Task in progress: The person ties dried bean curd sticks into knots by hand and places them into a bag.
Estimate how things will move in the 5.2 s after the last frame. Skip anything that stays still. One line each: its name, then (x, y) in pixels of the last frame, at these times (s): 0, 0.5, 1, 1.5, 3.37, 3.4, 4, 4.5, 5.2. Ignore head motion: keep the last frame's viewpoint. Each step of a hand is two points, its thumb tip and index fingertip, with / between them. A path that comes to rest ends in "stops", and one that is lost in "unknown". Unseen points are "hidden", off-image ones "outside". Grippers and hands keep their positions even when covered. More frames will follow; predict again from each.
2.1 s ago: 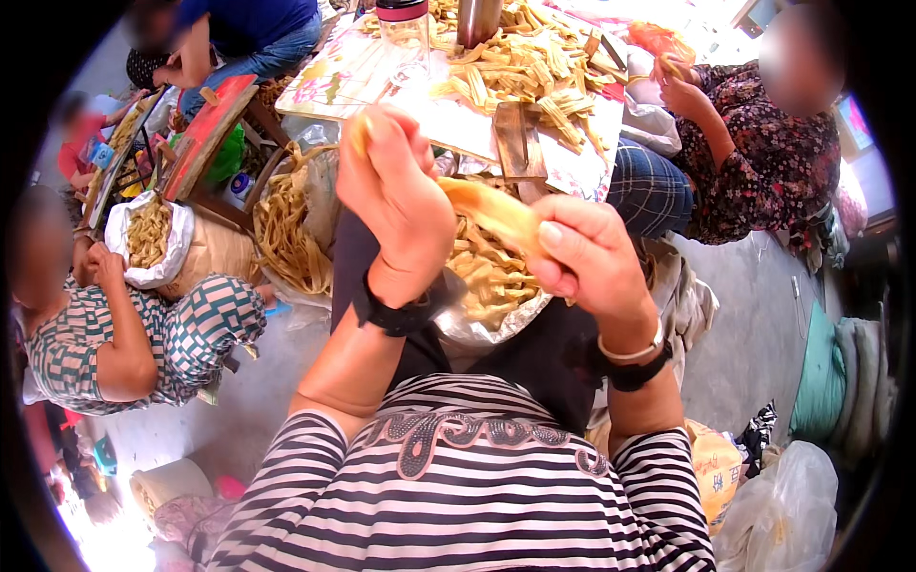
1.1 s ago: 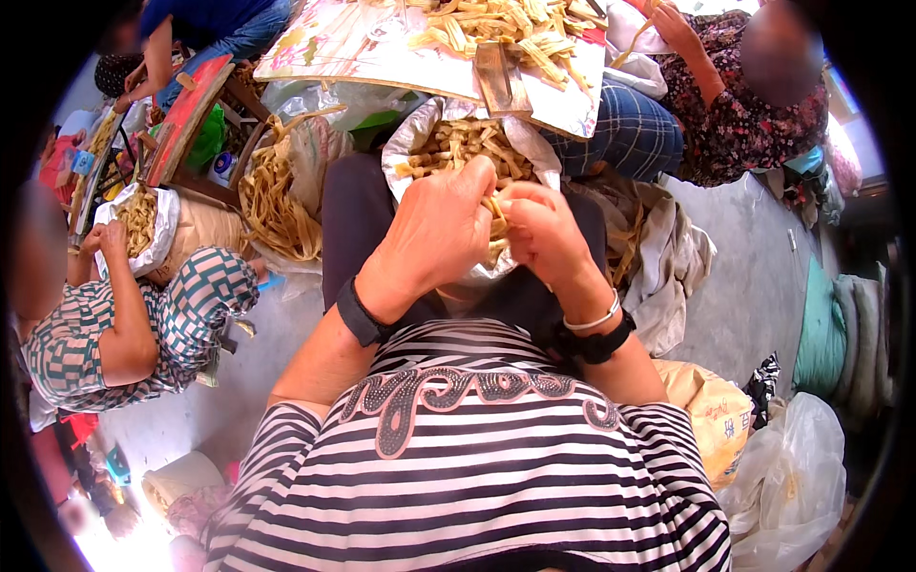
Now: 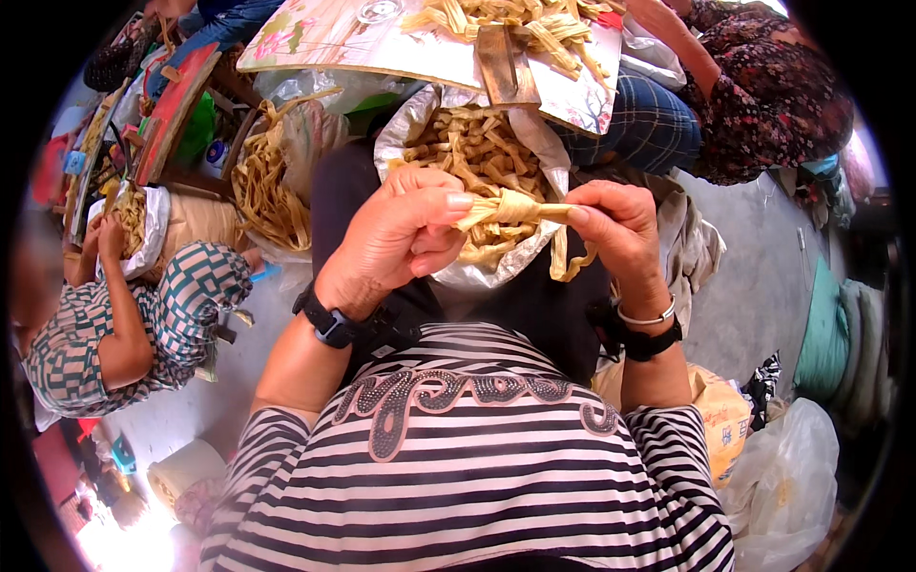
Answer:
long yellow bean curd strip: (518, 210) (515, 199) (506, 74) (459, 127) (492, 175) (498, 183) (510, 208) (507, 59) (451, 130)
left hand: (461, 194)/(426, 230) (491, 211)/(476, 207) (490, 79)/(481, 74) (447, 99)/(479, 109) (489, 196)/(467, 206) (494, 193)/(469, 212) (494, 228)/(486, 219) (484, 63)/(478, 61) (394, 66)/(430, 82)
right hand: (568, 213)/(561, 210) (538, 192)/(544, 190) (533, 73)/(540, 80) (477, 129)/(474, 153) (518, 192)/(491, 186) (518, 191)/(493, 185) (529, 202)/(533, 204) (535, 59)/(533, 64) (471, 145)/(477, 170)

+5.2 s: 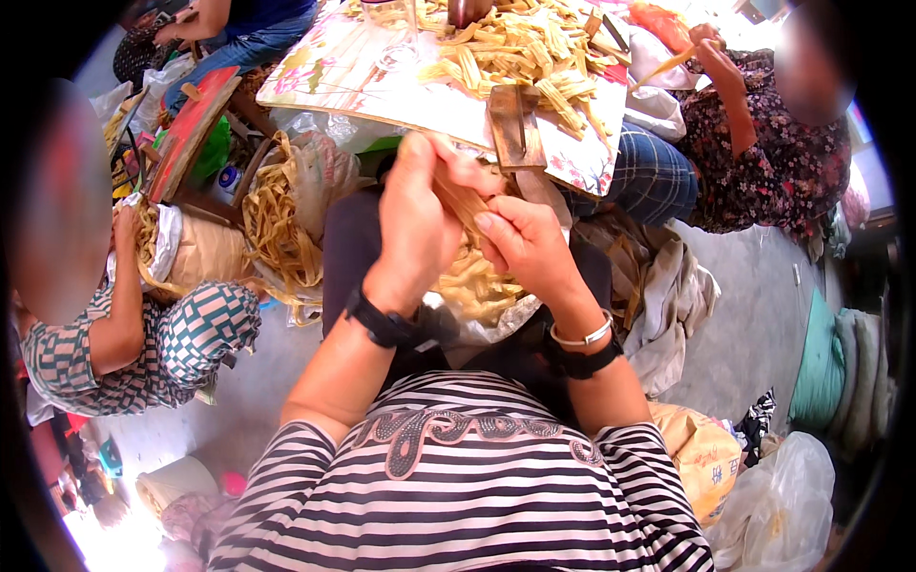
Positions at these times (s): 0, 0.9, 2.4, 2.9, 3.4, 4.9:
long yellow bean curd strip: (464, 203) (505, 268) (509, 277) (525, 155) (531, 147) (488, 264)
left hand: (413, 136)/(447, 157) (480, 258)/(489, 250) (464, 254)/(448, 235) (497, 158)/(493, 152) (507, 185)/(497, 162) (465, 257)/(467, 257)
right hand: (481, 216)/(486, 239) (517, 258)/(507, 273) (537, 271)/(537, 273) (554, 157)/(554, 157) (533, 147)/(538, 170) (488, 277)/(497, 261)

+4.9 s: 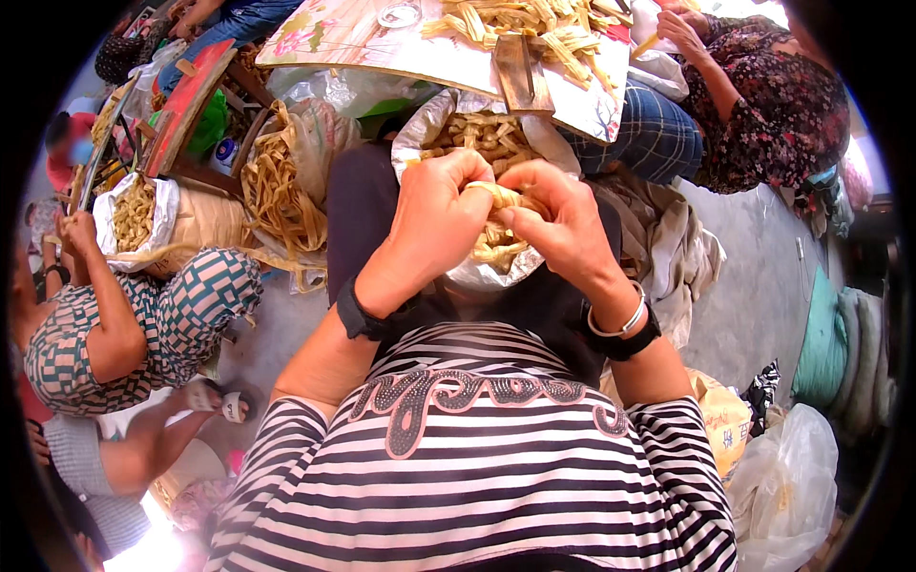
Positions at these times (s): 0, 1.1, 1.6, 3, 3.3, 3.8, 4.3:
long yellow bean curd strip: (501, 199) (523, 198) (532, 93) (505, 142) (531, 156) (520, 209) (565, 233)
left hand: (478, 191)/(480, 191) (476, 182)/(457, 165) (506, 99)/(499, 98) (496, 139)/(503, 131) (485, 184)/(501, 153) (502, 205)/(505, 208) (526, 215)/(524, 201)
right hand: (502, 211)/(509, 196) (552, 203)/(549, 206) (562, 95)/(560, 96) (498, 174)/(491, 130) (524, 173)/(509, 174) (529, 213)/(525, 208) (600, 236)/(556, 236)

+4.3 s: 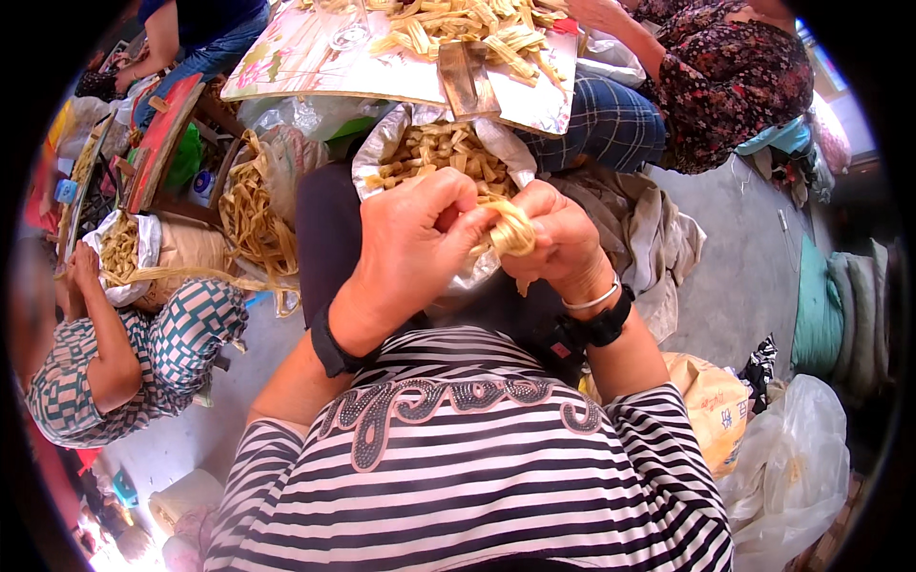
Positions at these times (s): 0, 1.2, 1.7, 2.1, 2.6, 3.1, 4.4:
long yellow bean curd strip: (510, 227) (484, 209) (481, 92) (519, 92) (443, 136) (377, 180) (487, 210)
left hand: (470, 215)/(465, 202) (460, 209)/(453, 173) (450, 101)/(444, 99) (441, 131)/(433, 127) (442, 135)/(466, 135) (279, 108)/(305, 122) (468, 196)/(463, 198)
right hand: (544, 225)/(500, 231) (496, 207)/(499, 211) (512, 89)/(514, 90) (523, 89)/(524, 96) (456, 135)/(444, 160) (419, 191)/(426, 206) (485, 213)/(482, 214)

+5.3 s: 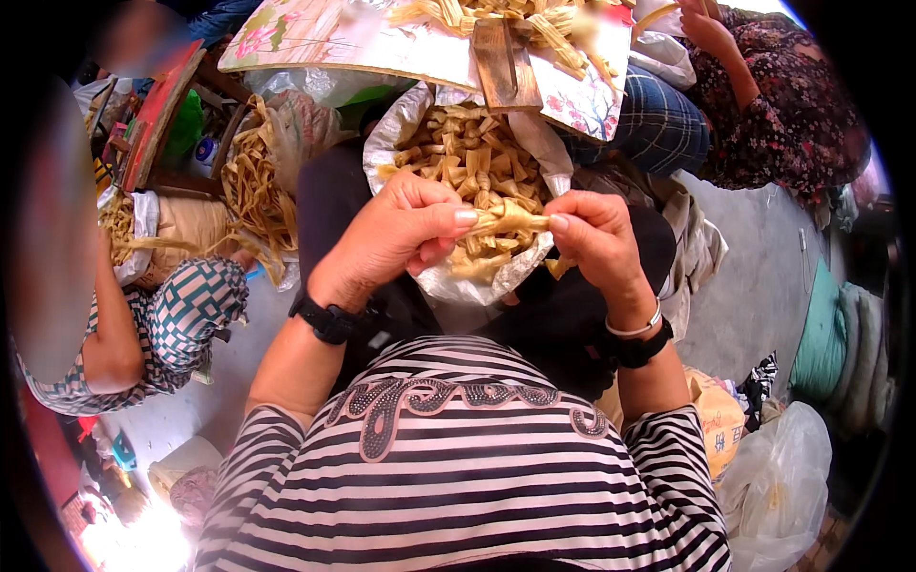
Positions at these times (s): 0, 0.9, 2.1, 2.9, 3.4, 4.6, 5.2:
long yellow bean curd strip: (511, 219) (513, 71) (463, 165) (470, 228) (497, 219) (518, 189) (472, 135)
left hand: (470, 208)/(441, 245) (487, 77)/(481, 74) (376, 128)/(409, 94) (452, 223)/(457, 222) (492, 243)/(470, 226) (483, 199)/(471, 195) (495, 139)/(493, 133)
right hand: (554, 222)/(545, 229) (548, 72)/(550, 74) (495, 190)/(464, 179) (489, 224)/(484, 235) (527, 215)/(508, 211) (551, 184)/(552, 184) (502, 115)/(494, 148)

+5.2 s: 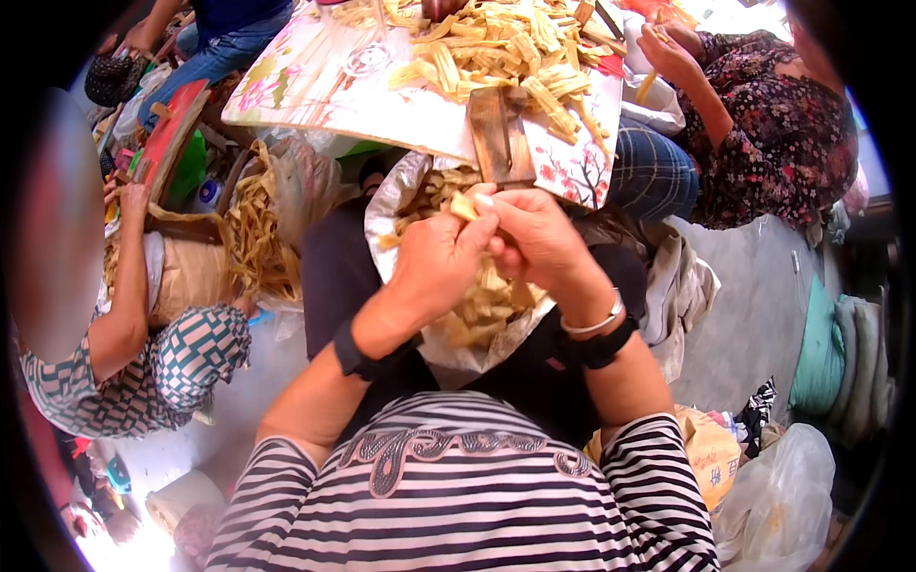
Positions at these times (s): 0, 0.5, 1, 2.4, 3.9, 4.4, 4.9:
long yellow bean curd strip: (467, 209) (433, 284) (496, 276) (500, 325) (548, 136) (443, 272) (471, 300)
left hand: (488, 214)/(486, 204) (333, 183)/(374, 179) (463, 314)/(485, 269) (476, 315)/(449, 348) (469, 182)/(453, 172) (378, 169)/(416, 190) (485, 309)/(500, 266)
right hand: (494, 187)/(487, 221) (473, 290)/(462, 307) (484, 292)/(478, 312) (529, 326)/(517, 321) (550, 137)/(549, 147) (462, 270)/(457, 295) (475, 310)/(473, 297)

